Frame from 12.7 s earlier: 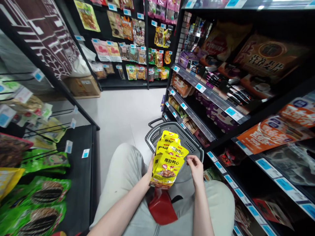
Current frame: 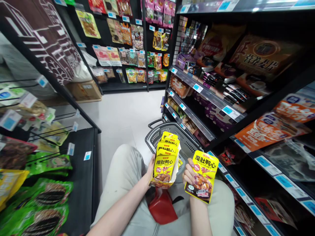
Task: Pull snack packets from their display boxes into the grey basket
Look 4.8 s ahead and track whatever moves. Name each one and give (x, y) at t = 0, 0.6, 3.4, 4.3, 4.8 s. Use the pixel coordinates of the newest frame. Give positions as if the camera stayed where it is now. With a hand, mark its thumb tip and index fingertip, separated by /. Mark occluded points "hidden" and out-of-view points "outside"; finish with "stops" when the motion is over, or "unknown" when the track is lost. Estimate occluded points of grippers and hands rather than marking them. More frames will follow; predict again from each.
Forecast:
yellow snack packet: (202, 176) (197, 163) hidden hidden hidden
yellow snack packet: (164, 168) (164, 169) (197, 183) (209, 180) (210, 180)
right hand: (203, 163)/(195, 168) (197, 160)/(198, 160) (198, 171)/(192, 166) (207, 165)/(200, 170) (208, 167)/(203, 170)

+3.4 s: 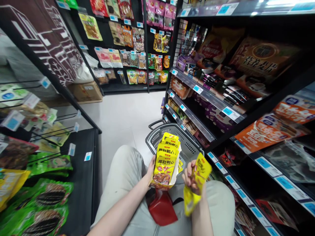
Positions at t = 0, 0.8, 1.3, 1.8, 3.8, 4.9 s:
yellow snack packet: (197, 184) (209, 180) (211, 180) hidden hidden hidden
right hand: (198, 172)/(192, 167) (207, 166)/(201, 171) (208, 168)/(203, 171) unknown

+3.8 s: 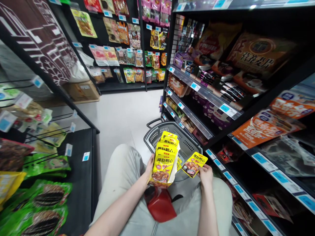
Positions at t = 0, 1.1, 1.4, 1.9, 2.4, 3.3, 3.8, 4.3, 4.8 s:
yellow snack packet: (162, 169) (163, 169) (162, 170) (176, 163) (203, 177) (205, 175) (207, 177) (200, 171) (194, 166)

